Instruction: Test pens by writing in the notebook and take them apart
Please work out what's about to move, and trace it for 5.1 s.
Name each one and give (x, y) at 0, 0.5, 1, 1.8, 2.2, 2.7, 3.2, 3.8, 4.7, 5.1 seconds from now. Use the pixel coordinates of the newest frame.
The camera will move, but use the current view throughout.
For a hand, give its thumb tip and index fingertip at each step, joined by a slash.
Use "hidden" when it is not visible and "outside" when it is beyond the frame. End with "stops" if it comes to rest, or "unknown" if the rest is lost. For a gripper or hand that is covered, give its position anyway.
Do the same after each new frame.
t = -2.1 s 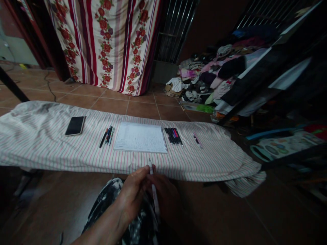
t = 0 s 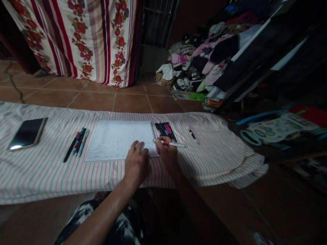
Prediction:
white and pink pen: (171, 144) (164, 121) (152, 119) (151, 119) (153, 120) (151, 120) (153, 120) (158, 119) (198, 133) (197, 135)
left hand: (145, 156)/(149, 152) (142, 149)/(147, 143) (142, 150)/(145, 142) (142, 150)/(145, 142) (142, 150)/(145, 142) (142, 149)/(145, 142) (142, 150)/(145, 142) (142, 150)/(145, 142) (144, 149)/(145, 143) (145, 149)/(145, 142)
right hand: (157, 139)/(158, 140) (153, 121)/(154, 121) (145, 120)/(144, 123) (144, 121)/(142, 124) (146, 120)/(144, 123) (144, 122)/(143, 126) (146, 120)/(144, 122) (150, 117)/(149, 117) (200, 135)/(201, 134) (198, 136)/(197, 137)

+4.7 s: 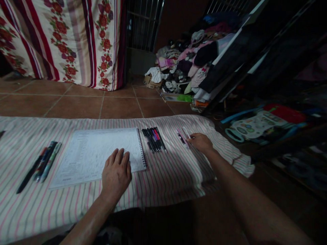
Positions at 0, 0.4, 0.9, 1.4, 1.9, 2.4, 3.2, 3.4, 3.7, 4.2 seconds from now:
pale green pen: (51, 161) (51, 161) (51, 161) (51, 161) (51, 161) (51, 161) (47, 153) (55, 154) (57, 149) (87, 156)
left hand: (128, 162)/(129, 153) (129, 162)/(129, 153) (127, 162)/(129, 153) (105, 158)/(110, 154) (48, 159)/(58, 156) (37, 164)/(47, 161) (41, 168)/(50, 167) (40, 168)/(50, 165) (55, 162)/(61, 156) (79, 172)/(87, 170)
right hand: (188, 139)/(190, 138) (187, 140)/(186, 140) (184, 136)/(183, 135) (120, 144)/(117, 142) (82, 157)/(80, 157) (77, 163)/(73, 163) (65, 169)/(61, 171) (66, 166)/(62, 168) (67, 164)/(68, 164) (97, 145)/(100, 147)

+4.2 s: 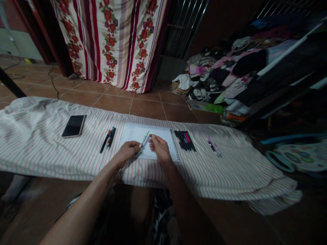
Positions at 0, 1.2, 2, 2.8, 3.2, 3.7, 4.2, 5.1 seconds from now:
pale green pen: (144, 141) (140, 139) (142, 139) (142, 137) (142, 137) (141, 137) (142, 137) (153, 137)
left hand: (141, 149)/(143, 150) (147, 141)/(146, 139) (149, 141)/(148, 138) (149, 137)/(148, 136) (149, 139)/(148, 136) (148, 138)/(147, 137) (150, 138)/(149, 137) (149, 135)/(146, 131)
right hand: (151, 135)/(149, 137) (156, 139)/(153, 144) (156, 138)/(156, 141) (158, 135)/(156, 135) (157, 136)/(156, 141) (157, 136)/(156, 137) (157, 137)/(156, 138) (163, 136)/(163, 136)

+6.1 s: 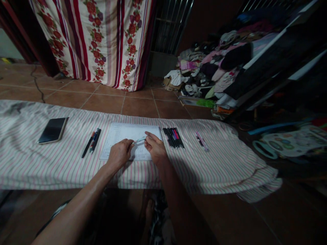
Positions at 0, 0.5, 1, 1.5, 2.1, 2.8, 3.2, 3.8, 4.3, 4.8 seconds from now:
right hand: (145, 136)/(146, 134) (145, 137)/(146, 137) (146, 137)/(147, 139) (145, 136)/(146, 140) (145, 136)/(147, 140) (145, 137)/(146, 138) (146, 136)/(146, 142) (146, 137)/(147, 141) (146, 137)/(147, 141) (148, 136)/(148, 136)

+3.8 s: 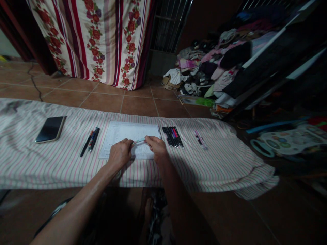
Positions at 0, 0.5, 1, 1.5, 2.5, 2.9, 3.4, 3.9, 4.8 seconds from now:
right hand: (144, 136)/(146, 140) (145, 136)/(146, 139) (147, 135)/(147, 135) (148, 135)/(149, 136) (151, 139)/(151, 137) (149, 142)/(148, 140) (151, 146)/(148, 139) (151, 143)/(148, 139) (151, 141)/(148, 141)

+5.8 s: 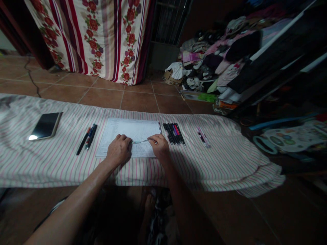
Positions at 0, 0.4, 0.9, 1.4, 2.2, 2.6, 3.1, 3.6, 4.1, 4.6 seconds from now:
pale green pen: (133, 143) (137, 144) (116, 148) (111, 148) (112, 152) (112, 152) (113, 150) (108, 151) (123, 141) (124, 139)
left hand: (128, 145)/(131, 143) (139, 146)/(141, 141) (139, 143)/(139, 143) (135, 142)/(134, 144) (135, 143)/(135, 144) (137, 143)/(136, 146) (138, 144)/(138, 147) (132, 144)/(132, 146) (122, 141)/(124, 140) (126, 141)/(126, 138)
right hand: (150, 140)/(147, 139) (149, 140)/(146, 140) (150, 141)/(147, 141) (149, 141)/(146, 141) (150, 141)/(147, 138) (146, 142)/(144, 139) (145, 144)/(141, 142) (151, 141)/(149, 142) (151, 142)/(149, 143) (148, 144)/(146, 143)

